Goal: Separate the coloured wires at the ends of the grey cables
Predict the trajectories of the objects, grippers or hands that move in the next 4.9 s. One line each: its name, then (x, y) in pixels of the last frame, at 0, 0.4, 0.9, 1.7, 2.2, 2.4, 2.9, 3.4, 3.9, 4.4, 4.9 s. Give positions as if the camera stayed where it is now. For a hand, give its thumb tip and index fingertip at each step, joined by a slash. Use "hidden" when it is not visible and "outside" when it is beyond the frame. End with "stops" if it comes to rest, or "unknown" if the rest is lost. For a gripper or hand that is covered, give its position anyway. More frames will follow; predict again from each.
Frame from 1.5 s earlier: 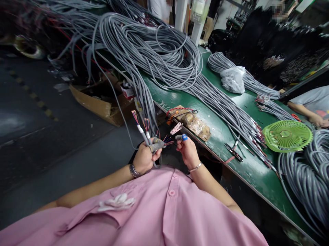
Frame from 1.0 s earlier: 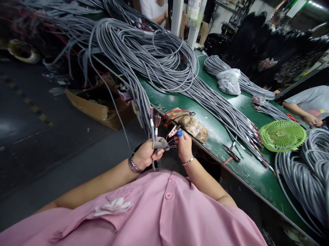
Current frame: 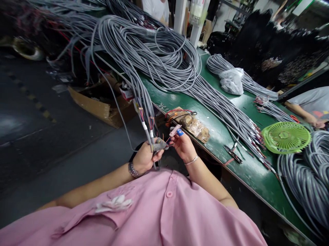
bunch of grey cables with coloured wire ends: (150, 136) (151, 137) (151, 139) (151, 138) (151, 139) (151, 141) (157, 146) (152, 143) (152, 143) (148, 140) (152, 137)
left hand: (165, 144)/(162, 147) (166, 143)/(164, 145) (166, 144)/(163, 147) (165, 142)/(163, 145) (164, 144)/(163, 147) (165, 146)/(162, 152) (169, 152)/(166, 157) (166, 148)/(165, 153) (166, 148)/(164, 153) (163, 145)/(161, 148) (167, 142)/(164, 146)
right hand: (179, 129)/(174, 132) (180, 125)/(172, 130) (184, 126)/(173, 131) (181, 126)/(174, 130) (185, 127)/(174, 132) (178, 135)/(170, 140) (167, 148)/(167, 148) (168, 144)/(169, 146) (171, 141)/(173, 147) (183, 130)/(174, 136) (183, 125)/(174, 130)

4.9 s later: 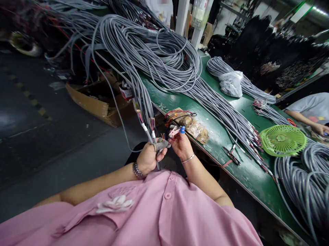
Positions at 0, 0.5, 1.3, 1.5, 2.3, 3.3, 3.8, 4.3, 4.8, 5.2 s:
bunch of grey cables with coloured wire ends: (152, 137) (150, 138) (151, 138) (151, 138) (158, 147) (146, 142) stops
left hand: (167, 143)/(164, 146) (165, 144)/(163, 147) (165, 142)/(164, 145) (165, 142)/(164, 145) (168, 154)/(165, 160) (160, 145)/(160, 150) (161, 147)/(160, 152) (160, 144)/(158, 149) (161, 147)/(161, 152) (161, 147)/(161, 151)
right hand: (183, 126)/(174, 131) (185, 127)/(173, 132) (180, 126)/(175, 129) (181, 126)/(175, 130) (164, 148)/(165, 149) (165, 145)/(166, 146) (162, 142)/(165, 143) (164, 143)/(166, 144) (164, 143)/(165, 144) (168, 141)/(167, 144)

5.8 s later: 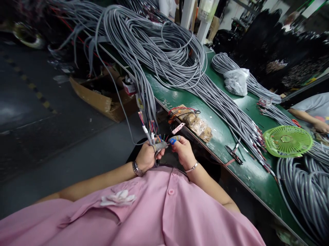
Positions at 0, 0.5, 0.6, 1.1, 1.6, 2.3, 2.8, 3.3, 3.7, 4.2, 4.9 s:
bunch of grey cables with coloured wire ends: (151, 138) (156, 131) (156, 130) (158, 129) (159, 130) (155, 133) (156, 133) (152, 133) (154, 134) (154, 134) (161, 141)
left hand: (164, 144)/(162, 148) (166, 138)/(166, 144) (167, 136)/(167, 143) (169, 138)/(168, 142) (170, 139)/(168, 143) (169, 139)/(166, 142) (170, 140)/(168, 143) (167, 139)/(165, 142) (169, 138)/(168, 141) (168, 140)/(166, 144) (170, 149)/(168, 153)
right hand: (173, 140)/(173, 142) (183, 128)/(178, 133) (183, 128)/(181, 134) (187, 126)/(178, 131) (188, 123)/(178, 128) (184, 124)/(177, 127) (185, 125)/(178, 128) (184, 126)/(178, 129) (184, 124)/(177, 129) (188, 125)/(177, 129) (171, 146)/(171, 144)

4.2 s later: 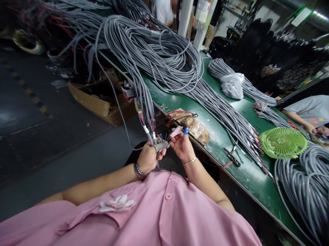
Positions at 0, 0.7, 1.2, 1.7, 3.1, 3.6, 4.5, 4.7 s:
bunch of grey cables with coloured wire ends: (152, 138) (159, 145) (158, 146) (148, 142) (153, 136) (157, 134) (153, 136) (154, 135)
left hand: (166, 143)/(164, 148) (168, 152)/(166, 157) (170, 154)/(167, 159) (162, 147)/(163, 151) (165, 144)/(166, 147) (169, 143)/(167, 146) stops
right hand: (186, 128)/(175, 133) (169, 149)/(169, 148) (169, 147)/(169, 148) (171, 144)/(170, 144) (183, 128)/(175, 133) (182, 127)/(177, 132) stops

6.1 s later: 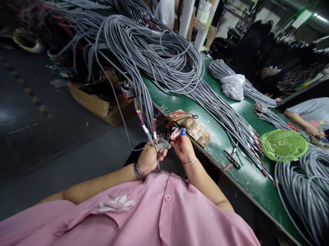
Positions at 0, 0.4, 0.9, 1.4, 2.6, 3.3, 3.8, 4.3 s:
bunch of grey cables with coloured wire ends: (153, 138) (152, 139) (150, 142) (146, 145) (147, 144) (160, 152) (155, 158) (155, 145)
left hand: (167, 143)/(166, 147) (165, 145)/(164, 148) (164, 146)/(162, 151) (162, 148)/(164, 146) (163, 147)/(165, 146) (170, 160)/(170, 163) (171, 161)/(174, 163) (169, 153)/(169, 156)
right hand: (183, 129)/(176, 133) (186, 129)/(176, 133) (169, 144)/(169, 145) (174, 141)/(173, 144) (187, 133)/(179, 137) (173, 153)/(171, 147) (174, 154)/(175, 153) (173, 149)/(174, 148)

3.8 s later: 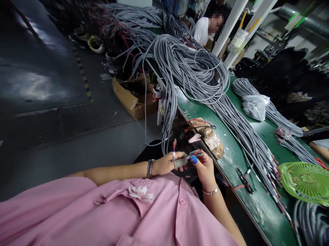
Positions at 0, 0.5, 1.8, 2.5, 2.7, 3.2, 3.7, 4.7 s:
bunch of grey cables with coloured wire ends: (174, 156) (175, 145) (169, 141) (168, 140) (174, 138) (179, 137) (172, 138) (172, 139)
left hand: (187, 164)/(188, 166) (185, 155)/(184, 158) (182, 150)/(179, 151) (181, 147)/(178, 150) (186, 150)/(182, 153) stops
right hand: (192, 157)/(192, 157) (191, 152)/(190, 152) (186, 151)/(186, 152) (199, 147)/(191, 148) (204, 140)/(193, 142) (202, 136)/(194, 138) (201, 137)/(193, 139) (200, 140)/(189, 145)

